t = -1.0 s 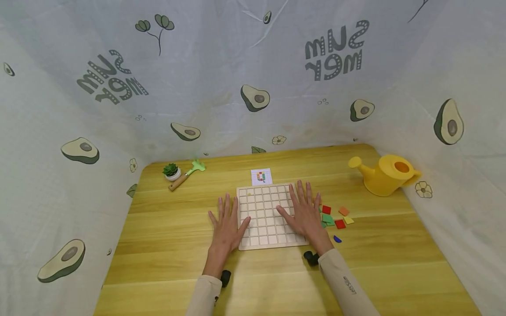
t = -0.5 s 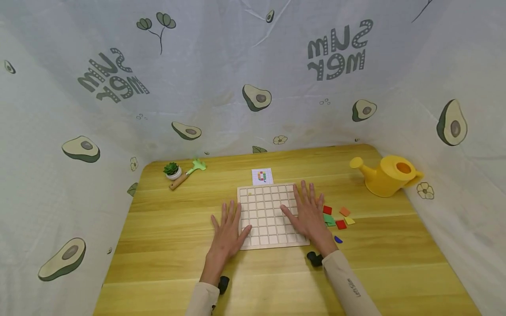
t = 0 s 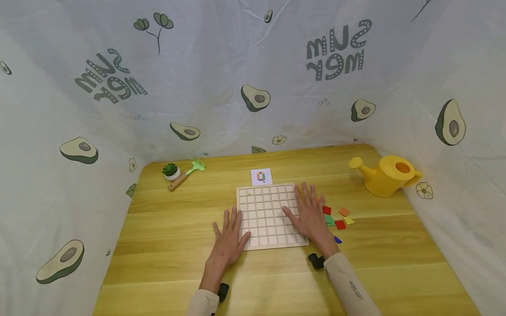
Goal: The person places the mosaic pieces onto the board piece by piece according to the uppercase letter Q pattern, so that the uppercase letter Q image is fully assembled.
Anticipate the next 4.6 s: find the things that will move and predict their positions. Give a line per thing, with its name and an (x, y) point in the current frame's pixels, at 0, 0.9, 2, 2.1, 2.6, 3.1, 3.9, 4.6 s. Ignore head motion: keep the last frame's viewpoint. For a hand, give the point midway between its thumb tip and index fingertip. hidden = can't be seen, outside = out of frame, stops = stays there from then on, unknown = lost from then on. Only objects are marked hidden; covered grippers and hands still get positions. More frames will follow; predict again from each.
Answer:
right hand: (299, 198) (305, 199) (332, 210) (329, 212) (324, 210) (334, 213) (320, 212) (321, 212)

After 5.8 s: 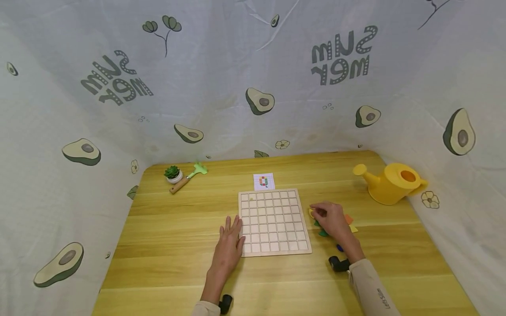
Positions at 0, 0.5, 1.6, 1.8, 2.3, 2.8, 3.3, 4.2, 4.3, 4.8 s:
yellow mosaic tile: (311, 211) (308, 215) (309, 215) (309, 214) (309, 214) (310, 215) (313, 217) (301, 214) (298, 213) (284, 212)
right hand: (321, 212) (320, 212) (319, 217) (319, 216) (319, 216) (319, 218) (319, 218) (311, 212) (308, 211) (294, 209)

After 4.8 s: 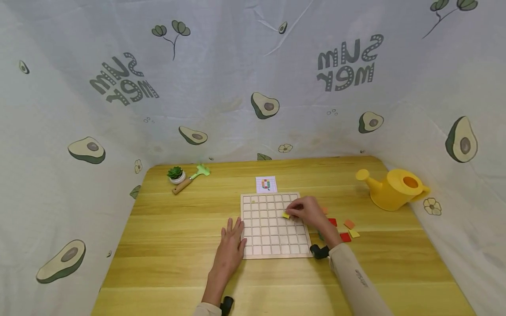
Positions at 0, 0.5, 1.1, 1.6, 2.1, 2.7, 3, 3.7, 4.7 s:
yellow mosaic tile: (286, 216) (274, 209) (266, 206) stops
right hand: (296, 214) (283, 207) (275, 204) (272, 204) (271, 205) (270, 205) (270, 206) (269, 208) (310, 209)

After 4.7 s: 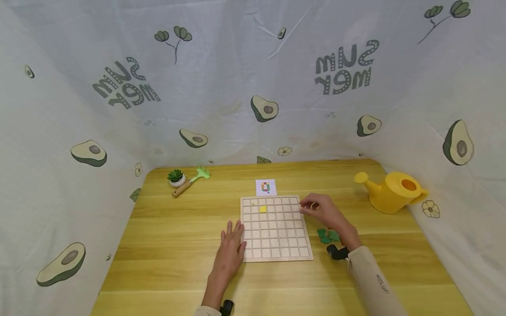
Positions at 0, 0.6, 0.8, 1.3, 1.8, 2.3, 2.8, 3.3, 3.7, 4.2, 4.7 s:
red square mosaic tile: (331, 224) (331, 224) (331, 224) (331, 224) (331, 225) (331, 225) (332, 225) (326, 220) (309, 216) (289, 214) (277, 208)
right hand: (309, 210) (334, 218) (341, 220) (345, 226) (343, 227) (343, 228) (343, 225) (337, 218) (320, 214) (300, 211) (288, 206)

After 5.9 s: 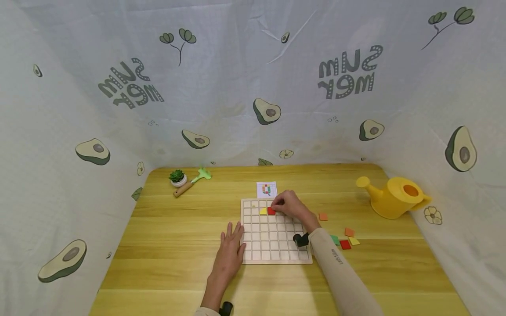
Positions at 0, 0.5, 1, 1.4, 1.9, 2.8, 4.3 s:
right hand: (281, 209) (280, 210) (287, 208) (313, 212) (344, 223) (367, 245) (362, 245)

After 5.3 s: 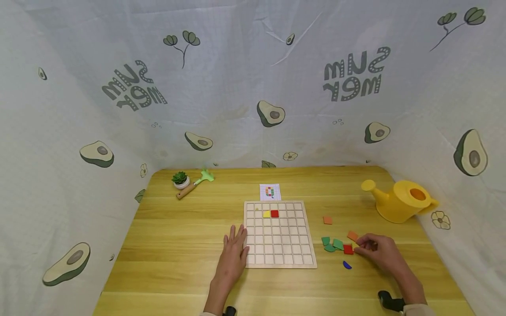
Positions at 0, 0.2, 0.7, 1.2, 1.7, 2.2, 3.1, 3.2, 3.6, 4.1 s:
yellow mosaic tile: (356, 247) (355, 247) (348, 240) (331, 231) (316, 223) (300, 218) (285, 214) stops
right hand: (367, 251) (367, 249) (360, 241) (343, 231) (328, 223) (311, 217) (295, 213) stops

